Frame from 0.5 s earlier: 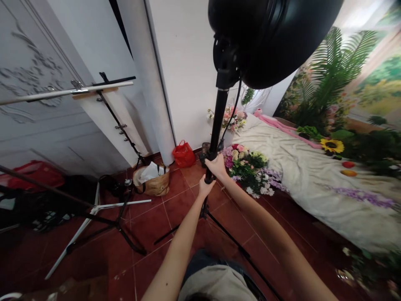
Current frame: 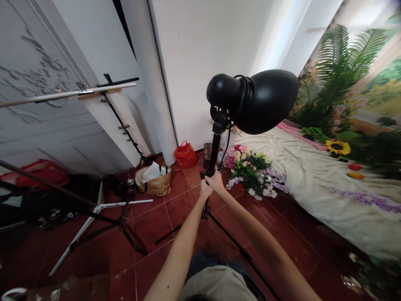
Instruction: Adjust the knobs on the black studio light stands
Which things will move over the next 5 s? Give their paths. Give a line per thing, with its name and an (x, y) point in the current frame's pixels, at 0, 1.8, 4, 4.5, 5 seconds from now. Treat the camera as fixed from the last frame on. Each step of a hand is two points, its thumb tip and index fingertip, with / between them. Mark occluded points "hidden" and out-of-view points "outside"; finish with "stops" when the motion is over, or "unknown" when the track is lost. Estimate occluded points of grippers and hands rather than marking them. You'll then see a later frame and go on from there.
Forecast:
right hand: (206, 174)/(207, 167) (218, 172)/(216, 172) (218, 182)/(216, 182) (241, 228)/(241, 228) outside

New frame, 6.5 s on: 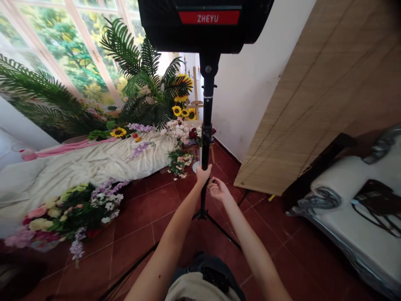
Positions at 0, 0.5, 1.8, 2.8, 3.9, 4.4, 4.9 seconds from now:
black light stand with ZHEYU LED light: (207, 134) (206, 133) (207, 135) (205, 150) (204, 159) stops
left hand: (211, 165)/(208, 170) (210, 166)/(207, 170) (209, 166)/(208, 171) (212, 176)/(208, 173) (210, 171)/(209, 176) stops
right hand: (213, 179)/(213, 179) (212, 180)/(216, 180) (209, 157)/(216, 141) (200, 161)/(201, 156) (214, 180)/(217, 176) (213, 181)/(212, 183) (213, 178)/(211, 187)

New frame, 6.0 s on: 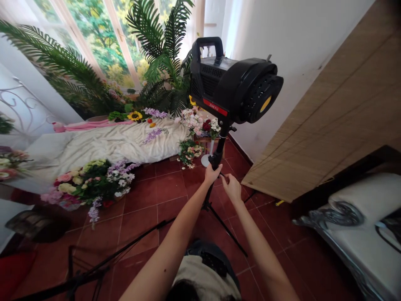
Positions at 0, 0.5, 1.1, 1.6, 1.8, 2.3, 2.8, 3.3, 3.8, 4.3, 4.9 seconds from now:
right hand: (222, 177)/(224, 178) (223, 175)/(223, 181) (200, 186)/(202, 187) (98, 234)/(106, 227) (41, 267)/(53, 256) outside outside outside unknown

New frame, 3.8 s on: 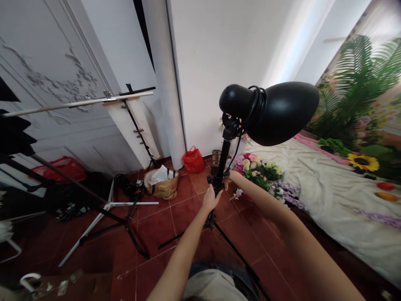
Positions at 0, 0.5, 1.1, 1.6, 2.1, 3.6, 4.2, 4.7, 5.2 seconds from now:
black light stand with dome lamp: (223, 159) (223, 159) (223, 159) (224, 159) (223, 158) (231, 124) stops
left hand: (222, 192)/(216, 185) (222, 192)/(217, 185) (222, 191)/(217, 185) (221, 191)/(215, 183) (219, 193)/(216, 184) (225, 179)/(221, 183) stops

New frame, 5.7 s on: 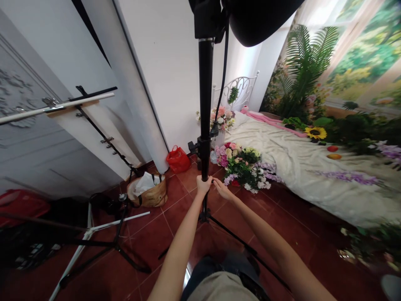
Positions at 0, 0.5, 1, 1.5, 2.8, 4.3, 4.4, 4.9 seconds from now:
black light stand with dome lamp: (206, 117) (205, 121) (203, 128) (201, 131) hidden hidden hidden hidden
left hand: (212, 177)/(209, 181) (212, 176)/(209, 181) (212, 178)/(210, 182) (211, 179)/(210, 182) outside unknown
right hand: (214, 182)/(210, 178) (212, 178)/(209, 181) (211, 178)/(215, 183) (211, 193)/(213, 200) unknown

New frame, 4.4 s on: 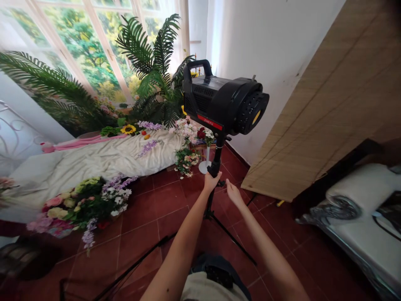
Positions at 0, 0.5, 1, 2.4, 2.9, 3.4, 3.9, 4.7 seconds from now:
black light stand with ZHEYU LED light: (216, 161) (217, 159) (218, 158) (224, 129) (222, 132) stops
right hand: (227, 181)/(223, 187) (214, 171)/(222, 160) (210, 168)/(212, 162) (211, 135)/(216, 128) (222, 187)/(222, 182) (223, 182)/(223, 184) stops

